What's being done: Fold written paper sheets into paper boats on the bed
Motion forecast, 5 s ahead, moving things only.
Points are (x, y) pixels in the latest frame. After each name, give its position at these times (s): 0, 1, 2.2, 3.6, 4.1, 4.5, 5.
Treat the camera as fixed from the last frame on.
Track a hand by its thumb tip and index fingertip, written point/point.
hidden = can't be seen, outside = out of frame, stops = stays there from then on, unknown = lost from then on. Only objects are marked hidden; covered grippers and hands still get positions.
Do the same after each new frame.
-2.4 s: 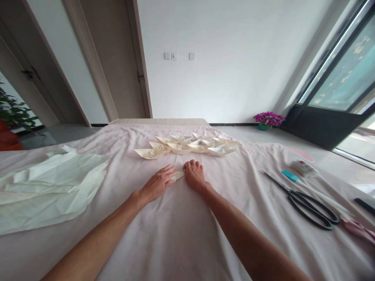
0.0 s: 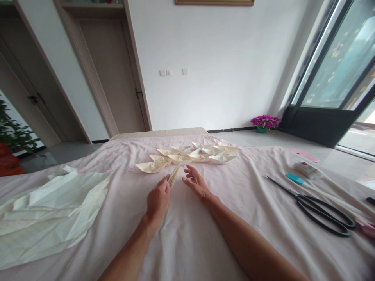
cream written paper sheet folded into a boat: (173, 176) (173, 186) (177, 191) (177, 194) (179, 191) (180, 194) (182, 192)
left hand: (167, 185)/(170, 177) (169, 181)/(171, 181) (168, 186)/(173, 178) (173, 205)/(178, 191) (180, 200)/(178, 187) (181, 194)/(178, 182) (183, 193)/(179, 180)
right hand: (184, 178)/(186, 167) (176, 183)/(175, 174) (184, 182)/(177, 179) (186, 198)/(184, 197) (187, 197)/(184, 197) (186, 193)/(179, 187) (186, 192)/(181, 182)

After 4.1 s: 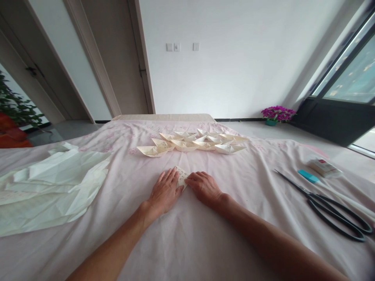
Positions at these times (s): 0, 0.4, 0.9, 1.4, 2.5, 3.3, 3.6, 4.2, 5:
cream written paper sheet folded into a boat: (182, 178) (182, 181) (184, 179) (181, 186) (185, 172) (187, 176) stops
left hand: (183, 187)/(181, 174) (184, 181)/(181, 168) (186, 180)/(183, 167) (181, 178)/(176, 164) (175, 175)/(181, 166) (180, 178)/(184, 176) (177, 175)/(179, 176) (172, 176)/(173, 176) (176, 174)/(174, 175)
right hand: (190, 185)/(186, 185) (189, 181)/(182, 174) (189, 180)/(185, 169) (191, 180)/(189, 166) (197, 172)/(189, 169) (200, 177)/(191, 172) (196, 172)/(196, 173) (196, 169)/(198, 173) (196, 168)/(200, 172)

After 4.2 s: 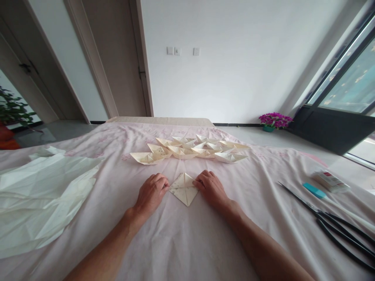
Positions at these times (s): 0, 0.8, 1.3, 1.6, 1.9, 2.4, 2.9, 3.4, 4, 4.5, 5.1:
cream written paper sheet folded into a boat: (185, 189) (185, 189) (185, 189) (185, 190) (188, 191) (193, 191) (192, 192) (187, 192) (189, 180) (182, 178) (184, 186)
left hand: (168, 188)/(168, 189) (172, 185)/(170, 187) (171, 185)/(169, 185) (170, 186)/(168, 185) (171, 189)/(189, 182) (194, 196)/(194, 179) (194, 186)/(191, 173) (184, 182)/(191, 175) (181, 179)/(179, 179) (185, 180)/(180, 173) (175, 189)/(182, 188)
right hand: (194, 181)/(197, 185) (194, 180)/(198, 183) (194, 180)/(199, 183) (194, 180)/(200, 182) (196, 180)/(199, 181) (196, 179)/(199, 174) (200, 180)/(199, 172) (202, 182)/(201, 173) (209, 173)/(206, 168) (195, 178)/(195, 179) (195, 188)/(192, 187)

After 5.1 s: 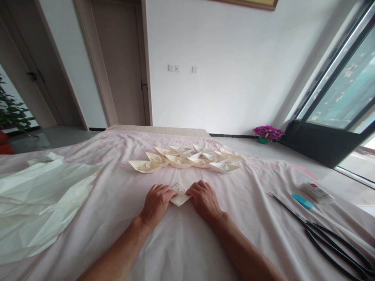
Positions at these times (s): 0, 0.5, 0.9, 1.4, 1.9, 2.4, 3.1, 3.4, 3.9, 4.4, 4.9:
left hand: (171, 197)/(177, 196) (169, 198)/(169, 198) (164, 195)/(165, 195) (164, 194)/(164, 196) (165, 192)/(164, 194) (164, 192)/(164, 193) (177, 203)/(184, 190) (181, 205)/(183, 188) (175, 203)/(181, 190) (184, 197)/(183, 183) (180, 195)/(184, 189)
right hand: (190, 196)/(188, 196) (188, 196)/(190, 198) (189, 195)/(190, 197) (189, 196)/(190, 196) (189, 190)/(193, 195) (189, 191)/(193, 193) (188, 192)/(184, 185) (183, 203)/(179, 186) (183, 209)/(184, 189) (187, 210)/(188, 192) (190, 199)/(188, 187)

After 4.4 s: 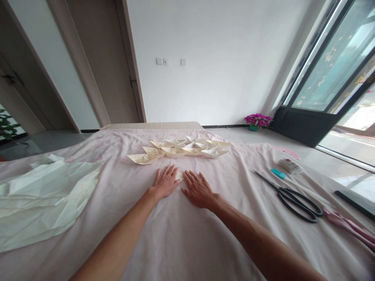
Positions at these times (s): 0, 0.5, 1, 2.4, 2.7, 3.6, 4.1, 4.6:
cream written paper sheet folded into a boat: (179, 179) (181, 174) (177, 167) (177, 178) (176, 179) (175, 172) stops
left hand: (180, 180)/(178, 169) (176, 178)/(180, 173) (171, 171)/(176, 166) (176, 179)/(176, 172) (176, 182)/(175, 172) (172, 172)/(172, 164) (172, 171)/(175, 166) (171, 171)/(175, 167)
right hand: (183, 189)/(184, 175) (186, 180)/(183, 171) unknown

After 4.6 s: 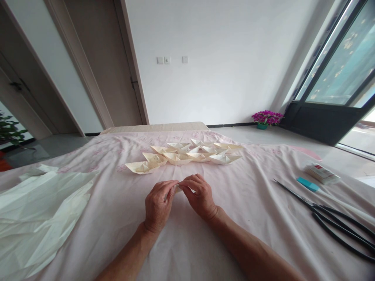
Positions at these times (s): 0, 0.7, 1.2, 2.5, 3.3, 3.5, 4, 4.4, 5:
cream written paper sheet folded into a boat: (178, 188) (178, 190) (177, 190) (177, 183) (172, 178) (169, 182) (173, 186) (179, 182) (176, 187)
left hand: (174, 188)/(179, 181) (173, 188)/(178, 182) (168, 184)/(172, 180) (156, 177)/(158, 177) (156, 175)/(160, 174) (155, 176)/(159, 180) (164, 178)/(167, 185) (178, 183)/(179, 182) (169, 179)/(172, 184)
right hand: (182, 185)/(178, 186) (183, 185)/(179, 187) (185, 183)/(183, 186) (199, 172)/(198, 177) (196, 174)/(194, 177) (188, 178)/(191, 168) (177, 185)/(180, 189) (182, 180)/(186, 187) (178, 184)/(182, 191)

